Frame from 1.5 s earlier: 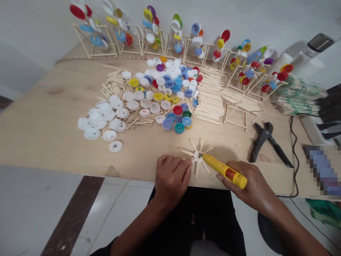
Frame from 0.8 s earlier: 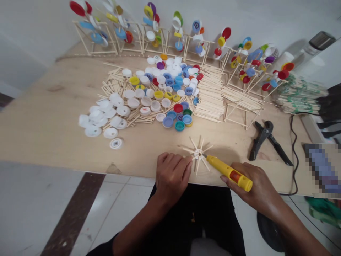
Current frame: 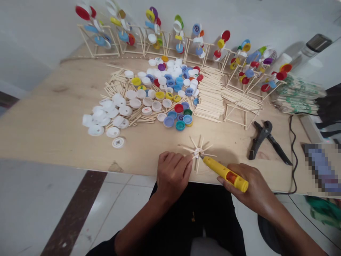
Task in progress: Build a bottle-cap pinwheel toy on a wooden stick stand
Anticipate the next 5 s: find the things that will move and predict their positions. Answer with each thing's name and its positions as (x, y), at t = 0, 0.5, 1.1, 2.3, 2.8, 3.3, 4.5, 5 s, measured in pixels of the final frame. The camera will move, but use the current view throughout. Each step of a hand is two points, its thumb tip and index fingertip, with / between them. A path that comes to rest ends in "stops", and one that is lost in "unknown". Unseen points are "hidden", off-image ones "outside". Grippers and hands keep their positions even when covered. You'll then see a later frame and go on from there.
yellow hot glue gun: (226, 174) (224, 170) (228, 171) (253, 168) (274, 169) (271, 151) hidden hidden
left hand: (189, 161)/(192, 161) (189, 160)/(192, 160) (190, 160)/(193, 160) (190, 162)/(192, 161) (190, 162)/(192, 161) (189, 163)/(193, 161) (175, 164)/(179, 160) (117, 146)/(110, 140)
right hand: (221, 177)/(228, 180) (218, 173)/(226, 177) (222, 174)/(231, 179) (242, 170)/(240, 167) (256, 167)/(256, 161) (270, 155)/(272, 151) unknown

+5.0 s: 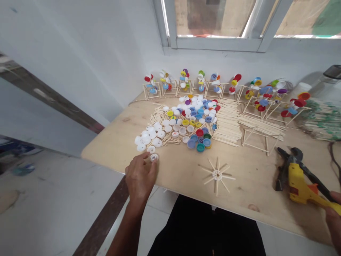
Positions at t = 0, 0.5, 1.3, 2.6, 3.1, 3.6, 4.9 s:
wooden stick spoke wheel: (217, 175) (217, 175) (217, 175) (216, 175) (216, 175) (218, 175) (209, 192)
white bottle cap with center hole: (154, 157) (162, 160) (221, 200) (218, 175) (218, 174) (219, 175) (212, 192)
left hand: (154, 160)/(150, 155) (165, 163)/(159, 157) (216, 197)/(216, 193) (208, 183)/(210, 183) (206, 182)/(209, 182) (198, 184)/(203, 180) (214, 194)/(212, 187)

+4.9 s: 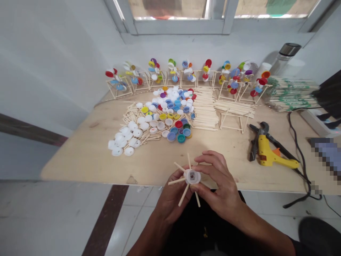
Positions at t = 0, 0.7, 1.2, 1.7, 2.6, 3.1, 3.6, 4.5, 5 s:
wooden stick spoke wheel: (191, 178) (187, 177) (182, 173) (181, 170) (189, 162) (200, 162) (209, 154) stops
white bottle cap with center hole: (193, 176) (188, 176) (183, 172) (182, 168) (187, 165) (198, 167) hidden hidden hidden
blue bottle cap: (172, 137) (172, 137) (172, 137) (172, 137) (172, 137) (172, 137) (171, 137) (171, 148) (181, 151)
left hand: (193, 178)/(192, 172) (183, 176)/(186, 168) (180, 172)/(183, 167) (180, 170)/(183, 161) (189, 172)/(181, 160) (197, 177)/(192, 166) (170, 146)/(168, 131) (173, 151)/(169, 139) (181, 155)/(179, 143)
right hand: (194, 181)/(192, 171) (189, 180)/(189, 170) (189, 178)/(189, 165) (211, 175)/(207, 163) (205, 176)/(205, 159) (205, 168)/(209, 149) (214, 152)/(214, 140) (225, 156)/(224, 146) (224, 156)/(223, 147)

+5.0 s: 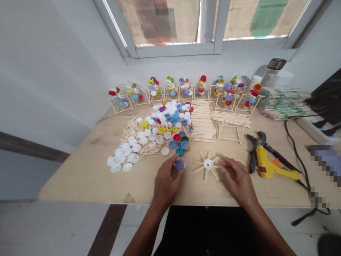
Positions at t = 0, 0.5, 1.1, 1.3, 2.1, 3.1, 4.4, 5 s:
wooden stick spoke wheel: (208, 164) (208, 164) (208, 164) (208, 164) (208, 164) (206, 171) (200, 172) (202, 177)
blue bottle cap: (180, 164) (179, 170) (212, 197) (214, 200) (223, 186) stops
left hand: (180, 170)/(177, 157) (180, 177)/(176, 164) (208, 205)/(209, 189) (210, 208)/(212, 192) (206, 184)/(204, 185) (193, 186)/(193, 185) (188, 188)/(186, 186) (189, 190)/(186, 191)
right hand: (222, 169)/(222, 159) (227, 171)/(225, 161) (216, 208)/(211, 191) (218, 211)/(212, 194) (225, 192)/(224, 181) (230, 190)/(227, 185) (229, 191)/(226, 186) (216, 183)/(218, 168)

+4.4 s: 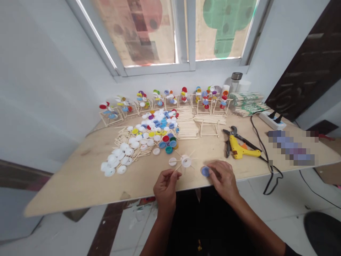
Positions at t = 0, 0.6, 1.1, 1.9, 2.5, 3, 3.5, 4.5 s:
wooden stick spoke wheel: (185, 161) (186, 163) (187, 162) (189, 163) (189, 164) (190, 164) (191, 164) (181, 167)
white bottle cap with center hole: (186, 163) (187, 165) (187, 162) (190, 166) (191, 167) (192, 167) (193, 167) (184, 170)
left hand: (176, 173)/(175, 173) (176, 173)/(174, 176) (178, 172)/(177, 176) (187, 171)/(184, 165) (189, 171)/(186, 166) (190, 171)/(186, 166) (189, 177)/(187, 167) (163, 173)/(173, 164)
right hand: (210, 171)/(207, 168) (197, 164)/(198, 153) (192, 163)/(192, 159) (190, 165)/(191, 164) (191, 166)/(192, 165) (192, 166)/(193, 165) (194, 166)/(193, 162) (184, 171)/(183, 164)

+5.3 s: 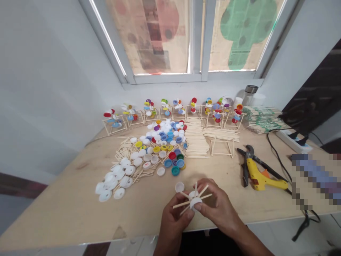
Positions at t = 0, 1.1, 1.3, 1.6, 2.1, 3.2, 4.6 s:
white bottle cap with center hole: (196, 204) (189, 206) (188, 205) (189, 205) stops
left hand: (195, 211)/(192, 198) (189, 207)/(184, 194) (189, 207)/(183, 196) (191, 208)/(186, 195) (190, 210)/(186, 196) (188, 209)/(186, 196) (189, 210)/(187, 199)
right hand: (195, 204)/(195, 195) (225, 194)/(221, 190) (226, 191)/(222, 188) (225, 191)/(221, 189) (223, 192)/(220, 190) (218, 207)/(212, 193) (218, 208)/(213, 196)

